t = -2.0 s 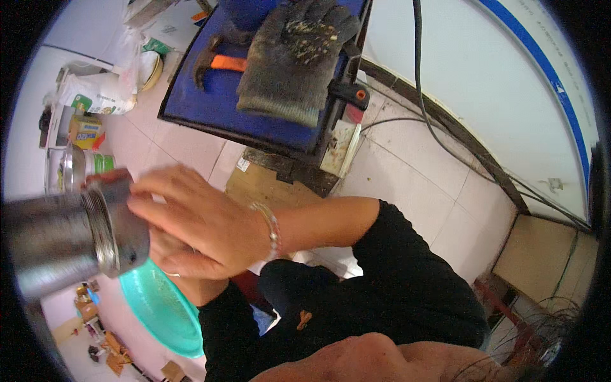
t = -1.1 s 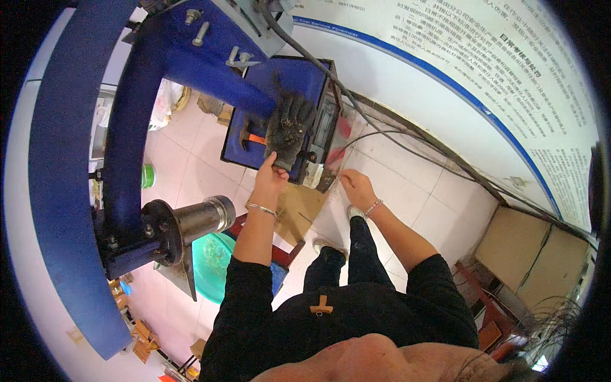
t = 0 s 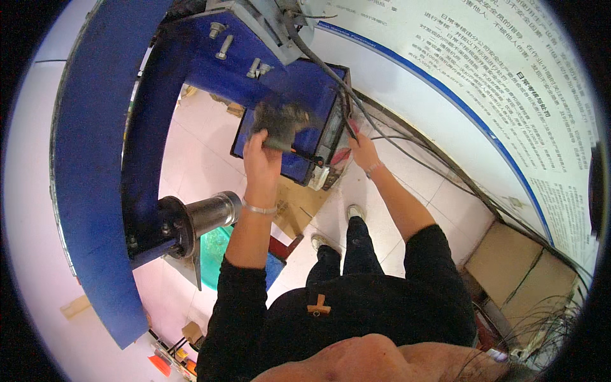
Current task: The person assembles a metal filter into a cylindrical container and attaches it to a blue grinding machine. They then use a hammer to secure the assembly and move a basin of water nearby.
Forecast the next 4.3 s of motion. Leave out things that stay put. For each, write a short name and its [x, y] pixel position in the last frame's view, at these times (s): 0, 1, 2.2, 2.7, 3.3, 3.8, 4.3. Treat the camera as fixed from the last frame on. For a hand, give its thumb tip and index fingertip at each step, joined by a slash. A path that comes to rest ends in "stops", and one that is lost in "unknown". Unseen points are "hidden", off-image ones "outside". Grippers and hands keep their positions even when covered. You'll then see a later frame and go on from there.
claw hammer with orange and black handle: [296, 152] [296, 152] [296, 152] [279, 144] [320, 252] [266, 272] [292, 270]
dark metal hook wrench: [349, 129] [252, 211] [247, 223] [241, 227] [250, 217] [250, 224] [248, 223]
dirty grey work gloves: [280, 122] [302, 104] stops
left hand: [264, 131]/[267, 122] [257, 217]/[267, 215] [258, 229]/[256, 236] [250, 234]/[249, 237] [256, 218]/[255, 219] [253, 217]/[248, 218] [253, 221]/[248, 222]
right hand: [351, 139]/[354, 141] [269, 222]/[264, 221] [303, 163]/[302, 152] [298, 156]/[299, 147] [322, 256]/[327, 259] [273, 285]/[279, 283] [288, 281]/[292, 281]

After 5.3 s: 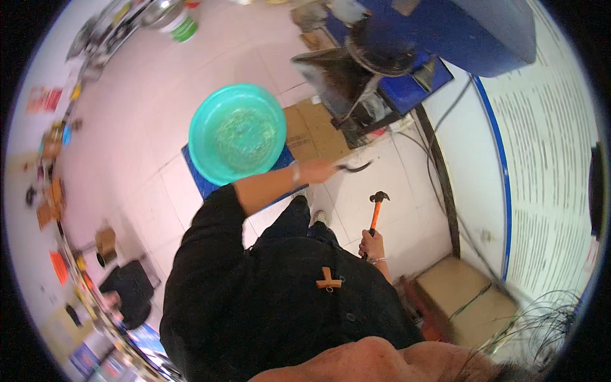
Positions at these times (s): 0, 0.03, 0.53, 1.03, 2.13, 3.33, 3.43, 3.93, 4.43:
claw hammer with orange and black handle: [374, 221] [375, 220] [364, 203] [276, 184] [140, 119] [245, 134] [242, 136] [209, 103] [233, 103]
dark metal hook wrench: [344, 168] [328, 174] [239, 303] [242, 321] [151, 261] outside outside [343, 33] [382, 88]
left hand: [338, 167]/[333, 167] [319, 181]/[318, 179] [243, 308]/[248, 311] [253, 323]/[257, 324] [154, 266]/[156, 271] outside outside [342, 34]/[328, 28] [393, 94]/[380, 87]
right hand: [362, 231]/[366, 236] [365, 230]/[368, 236] [362, 220]/[366, 222] [296, 195]/[304, 193] [146, 130]/[151, 130] [261, 139]/[250, 137] [255, 143]/[245, 140] [217, 113]/[210, 105] [240, 101]/[234, 96]

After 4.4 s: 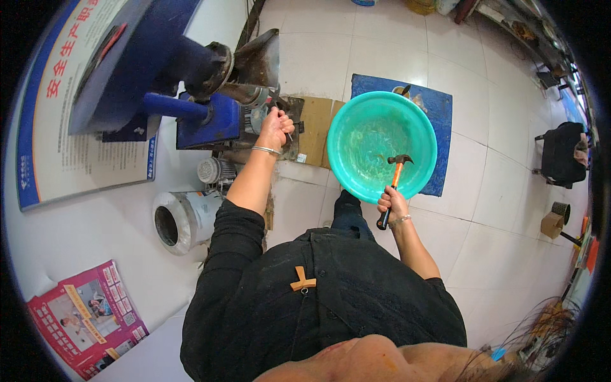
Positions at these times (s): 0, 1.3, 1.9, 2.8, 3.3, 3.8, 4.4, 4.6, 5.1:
claw hammer with orange and black handle: [395, 181] [392, 178] [396, 173] [313, 213] [304, 195] [266, 182] [288, 205] [311, 228] [255, 180]
dark metal hook wrench: [280, 113] [267, 121] [257, 125] [273, 121] [273, 122] [272, 124] [268, 124] stops
left hand: [274, 104]/[281, 113] [260, 120]/[266, 129] [255, 120]/[258, 134] [277, 121]/[276, 122] [279, 128]/[277, 131] [279, 127]/[277, 131] [276, 127]/[275, 131] stops
right hand: [388, 184]/[389, 192] [381, 180]/[384, 187] [387, 178]/[391, 184] [304, 220]/[308, 225] [294, 199]/[295, 201] [270, 200]/[275, 203] [276, 210]/[281, 209] [294, 217]/[293, 220] [261, 200]/[264, 203]

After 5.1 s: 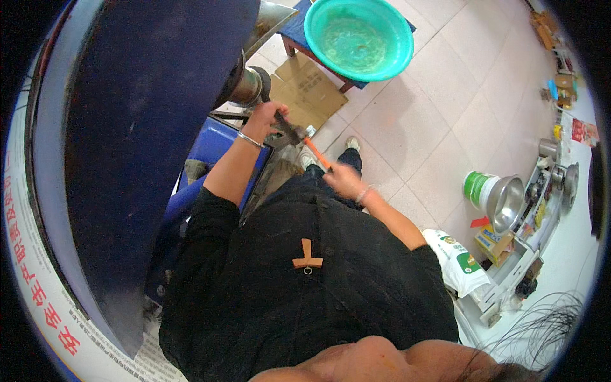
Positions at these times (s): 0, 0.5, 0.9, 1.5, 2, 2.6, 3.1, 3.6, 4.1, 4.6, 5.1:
claw hammer with orange and black handle: [320, 158] [327, 149] [327, 156] [379, 149] [360, 166] [419, 156] [390, 157] [355, 158] [306, 178] [350, 158] [377, 156]
dark metal hook wrench: [273, 111] [268, 115] [269, 114] [268, 118] [264, 123] stops
left hand: [282, 105]/[283, 110] [277, 109]/[278, 112] [277, 111]/[276, 113] [277, 111]/[277, 115] [275, 114]/[271, 115] [275, 119]/[279, 112] [276, 118]/[277, 115] [275, 120]/[277, 115] [275, 118]/[275, 116] [273, 120]/[272, 115] [273, 120]/[271, 119]
right hand: [344, 162]/[348, 161] [341, 156]/[342, 151] [339, 163]/[342, 157] [371, 159]/[375, 164] [358, 175]/[364, 179] [402, 160]/[402, 165] [367, 167]/[368, 167] [346, 172]/[347, 172] [314, 186]/[320, 183] [339, 172]/[341, 172] [348, 167]/[349, 170]

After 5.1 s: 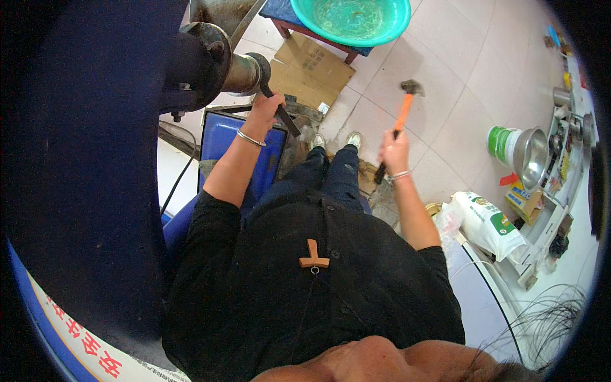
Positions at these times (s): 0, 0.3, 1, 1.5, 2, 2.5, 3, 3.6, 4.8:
claw hammer with orange and black handle: [399, 124] [382, 127] [408, 157] [428, 84] [333, 120] [243, 145] [225, 152] [233, 149] hidden
dark metal hook wrench: [274, 104] [273, 104] [280, 98] [352, 92] [359, 135] hidden hidden hidden hidden
left hand: [283, 101]/[280, 101] [282, 103]/[279, 99] [291, 95]/[291, 102] [356, 76]/[360, 82] [340, 105]/[351, 112] [248, 136]/[247, 139] [234, 146]/[229, 149] [250, 147]/[245, 151] outside
right hand: [370, 139]/[372, 142] [364, 142]/[367, 139] [399, 166]/[402, 171] [429, 98]/[430, 97] [361, 134]/[353, 123] [376, 123]/[372, 116] [407, 133]/[406, 127] [448, 114]/[446, 113] [516, 63]/[516, 67]

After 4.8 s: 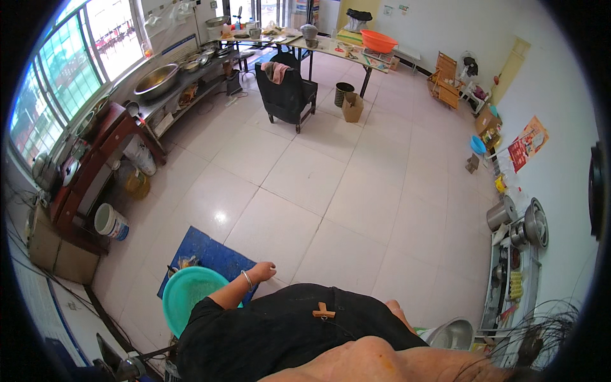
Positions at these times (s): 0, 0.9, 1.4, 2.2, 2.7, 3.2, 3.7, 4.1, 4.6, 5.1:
orange plastic basin with a plastic bag: [378, 41] [378, 41] [378, 41] [378, 41] [378, 41] [378, 41] [378, 41] [381, 42] [372, 35] [309, 33]
left hand: [276, 275]/[275, 271] [261, 224]/[261, 228] [297, 171]/[297, 175] [310, 130]/[308, 133] [329, 108]/[328, 112] [320, 105]/[320, 108] [316, 90]/[316, 92] [323, 89]/[324, 92] [328, 91]/[328, 95] [335, 124]/[336, 126]
right hand: [386, 307]/[385, 311] [387, 215]/[387, 219] [387, 173]/[388, 177] [398, 134]/[398, 137] [389, 131]/[390, 133] [378, 105]/[378, 106] [391, 47]/[386, 53] [389, 45]/[386, 49] [380, 46]/[381, 46] [341, 40]/[339, 41]

